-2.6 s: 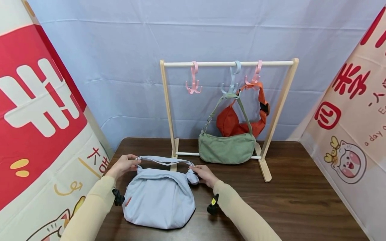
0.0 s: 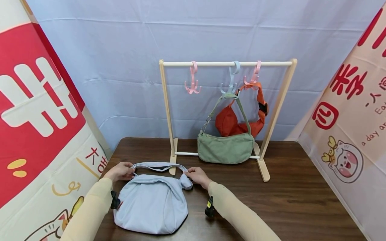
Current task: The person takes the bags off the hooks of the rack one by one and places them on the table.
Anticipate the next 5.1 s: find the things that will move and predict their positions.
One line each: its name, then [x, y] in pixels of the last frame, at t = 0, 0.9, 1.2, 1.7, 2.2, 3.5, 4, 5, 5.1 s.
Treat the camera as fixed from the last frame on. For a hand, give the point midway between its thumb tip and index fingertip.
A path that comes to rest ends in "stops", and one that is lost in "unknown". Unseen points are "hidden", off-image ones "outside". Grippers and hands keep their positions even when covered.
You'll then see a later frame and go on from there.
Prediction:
left hand: [140, 170] [141, 170] [140, 170] [139, 169] [137, 163] [146, 142] [151, 137] [167, 129] [169, 128]
right hand: [189, 173] [190, 173] [190, 173] [190, 173] [194, 169] [207, 153] [216, 150] [229, 145] [230, 144]

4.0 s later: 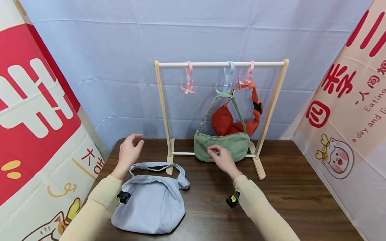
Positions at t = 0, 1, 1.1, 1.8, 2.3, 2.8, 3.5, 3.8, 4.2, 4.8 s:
left hand: [148, 138] [164, 129] [165, 128] [175, 123] [183, 118] [190, 115] [197, 113] [199, 110] [202, 106] [205, 98]
right hand: [212, 149] [225, 144] [226, 143] [233, 139] [238, 138] [242, 135] [247, 126] [248, 124] [249, 120] [248, 116]

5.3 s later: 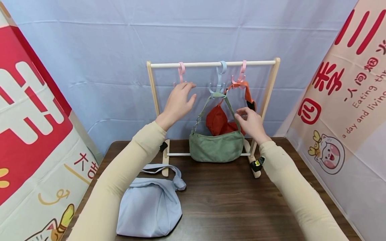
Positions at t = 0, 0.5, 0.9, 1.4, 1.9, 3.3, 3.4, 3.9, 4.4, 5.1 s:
left hand: [200, 91] [205, 82] [208, 75] [210, 70] [212, 68] [222, 67] stops
right hand: [240, 113] [240, 110] [239, 109] [238, 108] [237, 106] [234, 104] [234, 103] [234, 105] [234, 107] [236, 98]

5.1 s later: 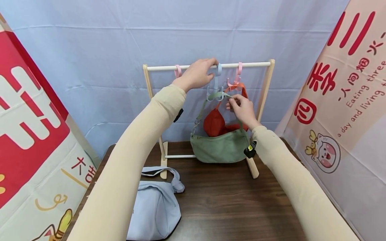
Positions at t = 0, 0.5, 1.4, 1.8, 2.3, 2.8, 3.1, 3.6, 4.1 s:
green shoulder bag: [220, 149] [223, 147] [226, 144] [226, 144] [226, 143] [224, 141] [225, 139] [226, 143] [226, 143]
right hand: [232, 100] [234, 95] [234, 87] [235, 84] [233, 81] [233, 77] [233, 74] [233, 77] [235, 81]

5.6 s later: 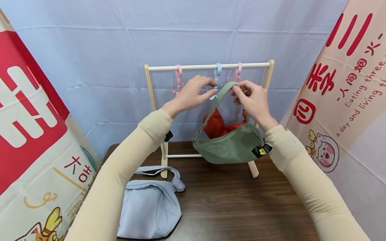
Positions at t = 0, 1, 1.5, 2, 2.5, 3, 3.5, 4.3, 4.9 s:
green shoulder bag: [228, 147] [228, 153] [225, 153] [223, 155] [221, 158] [221, 160] [219, 161] [216, 163] [215, 163]
left hand: [222, 90] [223, 116] [217, 115] [214, 113] [211, 115] [208, 115] [205, 115] stops
right hand: [237, 89] [239, 94] [242, 97] [241, 103] [240, 110] [240, 114] [241, 116] [244, 119] [245, 119]

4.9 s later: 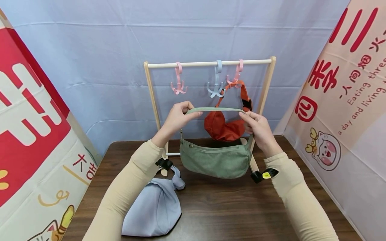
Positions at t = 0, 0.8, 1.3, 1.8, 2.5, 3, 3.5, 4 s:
left hand: [202, 114] [200, 115] [198, 117] [196, 116] [193, 119] [193, 120] [190, 121] [189, 121]
right hand: [246, 117] [249, 118] [250, 120] [253, 122] [255, 122] [254, 123] stops

